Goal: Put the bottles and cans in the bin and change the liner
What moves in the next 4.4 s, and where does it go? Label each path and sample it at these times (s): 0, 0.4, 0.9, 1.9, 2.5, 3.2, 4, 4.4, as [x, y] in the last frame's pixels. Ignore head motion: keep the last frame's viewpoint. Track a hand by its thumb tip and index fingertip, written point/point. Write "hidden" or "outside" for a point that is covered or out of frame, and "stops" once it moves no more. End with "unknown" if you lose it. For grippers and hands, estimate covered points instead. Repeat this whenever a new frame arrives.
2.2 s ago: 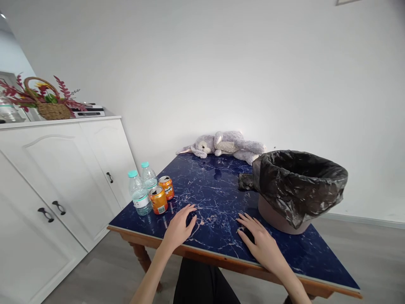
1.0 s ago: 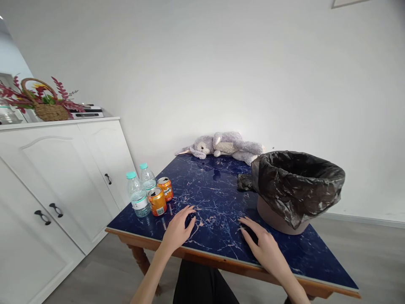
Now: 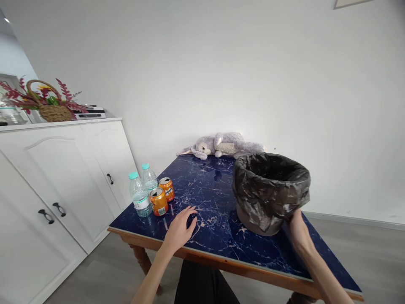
taupe plastic waste bin: [266, 201] [230, 206] stops
black bin liner: [270, 189] [231, 192] stops
clear bottle with teal cap: [140, 196] [140, 196] [140, 196] [216, 175] [208, 180] stops
clear bottle with teal cap: [150, 181] [150, 181] [150, 181] [150, 181] [149, 180] [165, 141] [213, 178] [213, 178]
left hand: [196, 218]/[198, 213] [194, 219]/[197, 214] [139, 176]/[133, 169] [221, 171]/[223, 164] [150, 160]/[146, 153] [151, 139]/[141, 126] [175, 157]/[176, 156] [172, 186]/[167, 180]
right hand: [288, 204]/[276, 196] [263, 208]/[249, 205] [283, 190]/[276, 185] [261, 202]/[256, 200] [257, 206]/[253, 205] stops

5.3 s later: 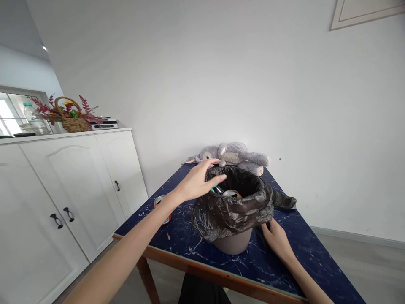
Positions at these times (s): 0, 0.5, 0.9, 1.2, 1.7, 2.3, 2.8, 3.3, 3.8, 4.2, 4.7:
black bin liner: [232, 207] [232, 207] [232, 207] [232, 207] [232, 207] [232, 207] [232, 207] [234, 207] [236, 205] [237, 203] [235, 189]
orange soda can: [164, 212] [164, 211] [187, 155] [228, 182] stops
left hand: [224, 177]/[222, 162] [169, 209]/[166, 196] [193, 163]/[179, 144] [234, 180]/[229, 162] [189, 185]/[190, 186] [181, 214]/[178, 206] [181, 214]/[178, 206] [181, 214]/[178, 206] [183, 211]/[183, 208] [198, 176]/[201, 178] [186, 160]/[177, 161]
right hand: [260, 219]/[259, 221] [260, 220]/[261, 224] [261, 220]/[261, 225] [260, 219]/[262, 224] [260, 219]/[260, 224] [259, 219]/[258, 222] [258, 220]/[258, 223] [270, 190]/[263, 197] [266, 172]/[270, 163] [280, 163]/[279, 160] [310, 162]/[308, 163]

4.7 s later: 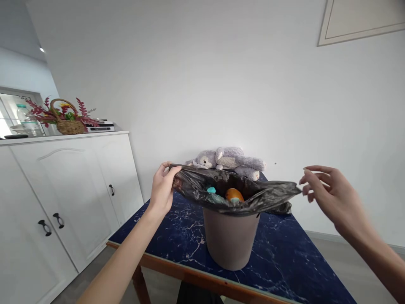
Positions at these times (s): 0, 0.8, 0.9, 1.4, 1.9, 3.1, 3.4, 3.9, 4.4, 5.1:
black bin liner: [233, 194] [233, 189] [234, 201] [232, 205] [230, 183] [226, 184] [224, 187] [225, 195] [231, 186] [227, 190]
left hand: [185, 166]/[177, 166] [172, 172]/[168, 168] [169, 183]/[163, 179] [196, 245]/[191, 216] [193, 166]/[202, 166] [228, 146]/[225, 153] [224, 148]/[217, 165] [245, 177]/[241, 167] [219, 184]/[216, 182] [222, 173]/[221, 183]
right hand: [304, 169]/[302, 169] [306, 180]/[303, 169] [316, 195]/[312, 184] [278, 241]/[268, 222] [271, 162]/[258, 165] [237, 157]/[236, 164] [230, 162]/[236, 167] [215, 172]/[210, 171] [223, 152]/[226, 176] [249, 174]/[227, 168]

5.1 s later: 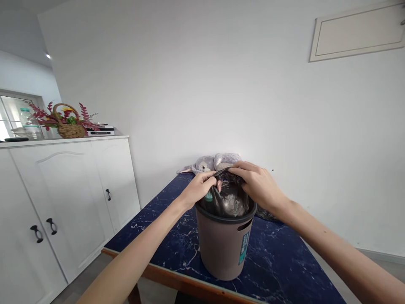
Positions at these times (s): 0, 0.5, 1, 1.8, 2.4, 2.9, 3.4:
black bin liner: [225, 196] [222, 195] [221, 202] [225, 203] [224, 205] [228, 201] [226, 210]
left hand: [221, 180]/[219, 189] [223, 167]/[226, 169] unknown
right hand: [247, 181]/[226, 175] [241, 182]/[218, 171] [246, 197]/[226, 195] [259, 194]/[247, 194] [222, 194]/[224, 197] [225, 188]/[229, 189] [227, 195]/[231, 194]

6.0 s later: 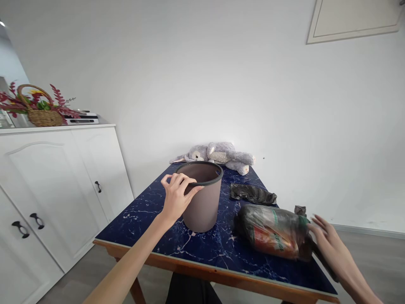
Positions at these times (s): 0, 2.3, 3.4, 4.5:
taupe plastic waste bin: [201, 198] [191, 194] stops
spare black bin liner: [252, 194] hidden [229, 237] [214, 221]
left hand: [200, 185]/[196, 185] [170, 224]/[171, 230] [209, 225]/[215, 212] [158, 197]/[153, 188]

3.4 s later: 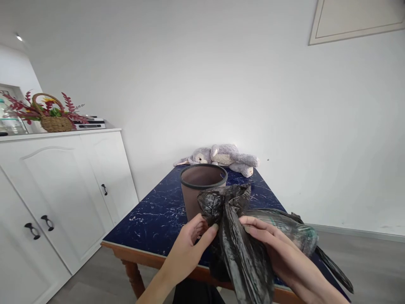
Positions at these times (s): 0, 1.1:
spare black bin liner: [237, 236] [219, 222]
left hand: [215, 226]/[220, 214] [165, 198]/[159, 190]
right hand: [248, 224]/[237, 220] [257, 215]/[253, 221]

